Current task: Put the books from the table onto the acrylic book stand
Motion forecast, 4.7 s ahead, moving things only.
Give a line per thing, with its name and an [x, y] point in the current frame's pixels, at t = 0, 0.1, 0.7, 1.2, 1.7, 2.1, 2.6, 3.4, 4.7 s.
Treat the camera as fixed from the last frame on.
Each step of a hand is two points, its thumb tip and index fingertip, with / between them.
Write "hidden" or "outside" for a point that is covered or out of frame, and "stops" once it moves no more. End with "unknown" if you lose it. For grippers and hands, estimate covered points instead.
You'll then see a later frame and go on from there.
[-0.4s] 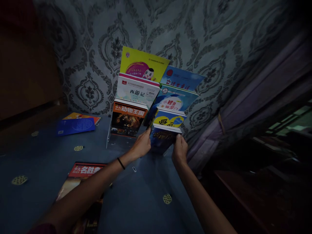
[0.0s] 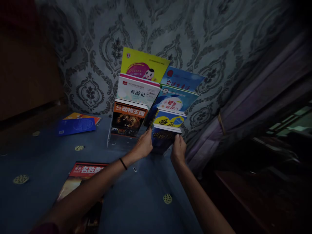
red and black Great Wall book: [80, 192] [80, 192] [80, 192] [80, 192] [80, 192] [80, 192] [80, 192] [80, 192] [80, 208]
left hand: [149, 141]/[156, 126] [150, 141]/[155, 127] [104, 156]/[110, 147] [78, 173]/[85, 162] [78, 171]/[80, 160] [74, 203]/[83, 183] [80, 211]/[88, 189] outside/[98, 212] [71, 201]/[72, 183]
right hand: [177, 134]/[171, 133] [178, 134]/[171, 133] [167, 153]/[164, 149] [87, 199]/[82, 183] [100, 182]/[103, 166] [99, 188]/[103, 169] [100, 189]/[101, 173] [104, 183]/[101, 173] [103, 180]/[102, 174]

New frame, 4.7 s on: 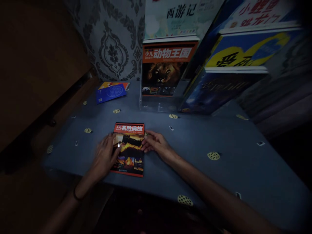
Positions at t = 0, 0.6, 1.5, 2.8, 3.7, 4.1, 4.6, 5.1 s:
red and black Great Wall book: [127, 148] [126, 144] [127, 147] [127, 143] [127, 135] [129, 128] [132, 152] [133, 144]
left hand: [121, 146]/[118, 135] [117, 135]/[114, 127] [142, 142]/[134, 137] [119, 133]/[117, 127] [120, 144]/[116, 123] [118, 142]/[118, 121] [116, 144]/[122, 136] [121, 136]/[118, 122]
right hand: [142, 135]/[140, 131] [143, 135]/[145, 126] [139, 144]/[134, 128] [138, 142]/[137, 132] [137, 146]/[135, 134] [138, 145]/[137, 139] [147, 136]/[139, 133] [146, 132]/[143, 128]

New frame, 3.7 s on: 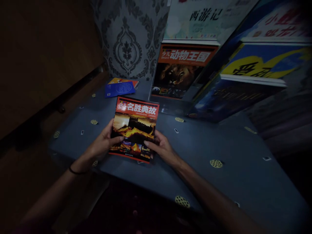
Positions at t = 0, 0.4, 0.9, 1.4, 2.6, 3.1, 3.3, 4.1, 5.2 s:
red and black Great Wall book: [134, 130] [137, 124] [136, 147] [139, 140] [136, 133] [137, 130] [136, 131] [140, 117] [137, 123]
left hand: [127, 137]/[125, 117] [126, 135]/[127, 116] [123, 137]/[129, 130] [128, 130]/[126, 116] [123, 123]/[122, 114] [133, 128]/[131, 115] [147, 160]/[154, 143] [132, 110]/[134, 107] [139, 125]/[138, 121]
right hand: [143, 142]/[142, 130] [144, 141]/[143, 135] [153, 134]/[146, 130] [153, 130]/[149, 126] [151, 126]/[152, 114] [145, 130]/[143, 124] [149, 127]/[146, 123] [153, 98]/[148, 104] [144, 127]/[140, 120]

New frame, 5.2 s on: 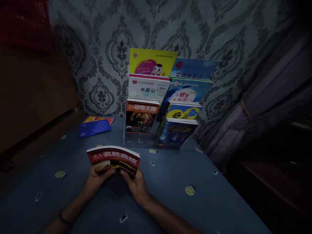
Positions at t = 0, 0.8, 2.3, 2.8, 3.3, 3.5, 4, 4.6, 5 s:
red and black Great Wall book: [115, 166] [116, 160] [117, 161] [121, 162] [120, 164] [118, 166] [118, 166] [119, 166] [121, 167]
left hand: [116, 169]/[115, 162] [113, 171]/[115, 159] [112, 163]/[111, 150] [114, 162]/[109, 147] [125, 173]/[125, 169] [133, 178]/[124, 174] [130, 178]/[125, 176] [112, 162]/[108, 151] [115, 169]/[110, 154]
right hand: [121, 170]/[117, 161] [120, 170]/[117, 163] [127, 165]/[124, 157] [135, 152]/[124, 154] [129, 163]/[124, 151] [127, 167]/[124, 151] [130, 166]/[125, 154] [131, 169]/[127, 155] [132, 168]/[128, 156]

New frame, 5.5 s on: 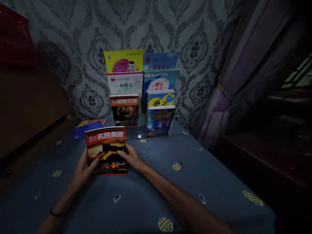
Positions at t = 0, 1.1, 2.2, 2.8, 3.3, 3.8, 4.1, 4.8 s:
red and black Great Wall book: [107, 151] [128, 139] [128, 123] [128, 121] [128, 121] [128, 122] [128, 122] [128, 127]
left hand: [100, 156]/[97, 145] [117, 134]/[122, 131] [116, 122]/[116, 123] [116, 121]/[115, 115] [116, 121]/[115, 113] [116, 122]/[115, 113] [113, 125]/[111, 118] [87, 137]/[92, 135]
right hand: [117, 152]/[113, 145] [137, 136]/[131, 130] [139, 122]/[138, 124] [138, 123]/[138, 119] [138, 126]/[139, 116] [139, 126]/[139, 116] [137, 127]/[139, 116] [128, 139]/[121, 132]

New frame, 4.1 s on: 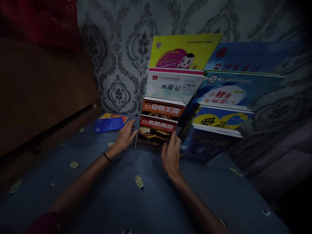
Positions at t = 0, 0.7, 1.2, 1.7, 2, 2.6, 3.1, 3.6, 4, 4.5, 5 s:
red and black Great Wall book: [156, 133] [155, 139] stops
thin bright blue booklet: [109, 125] [109, 125] [111, 160] [107, 176] [108, 184] [114, 186] [118, 198] [119, 211] [119, 203] stops
left hand: [136, 130]/[136, 120] [106, 133]/[111, 132] [98, 165]/[109, 163] [98, 181]/[109, 178] [108, 157]/[114, 154] [113, 169]/[114, 155] [109, 171]/[103, 174] [118, 183]/[123, 172] [121, 181]/[126, 161] [122, 182]/[127, 164] [121, 183]/[127, 166]
right hand: [166, 143]/[174, 129] [152, 155]/[145, 144] [139, 157]/[136, 146] [118, 193]/[114, 182] [125, 184]/[124, 196] [124, 187]/[123, 189] [143, 173]/[145, 165] [142, 174]/[142, 162] [128, 184]/[122, 175] [130, 190]/[132, 168] outside

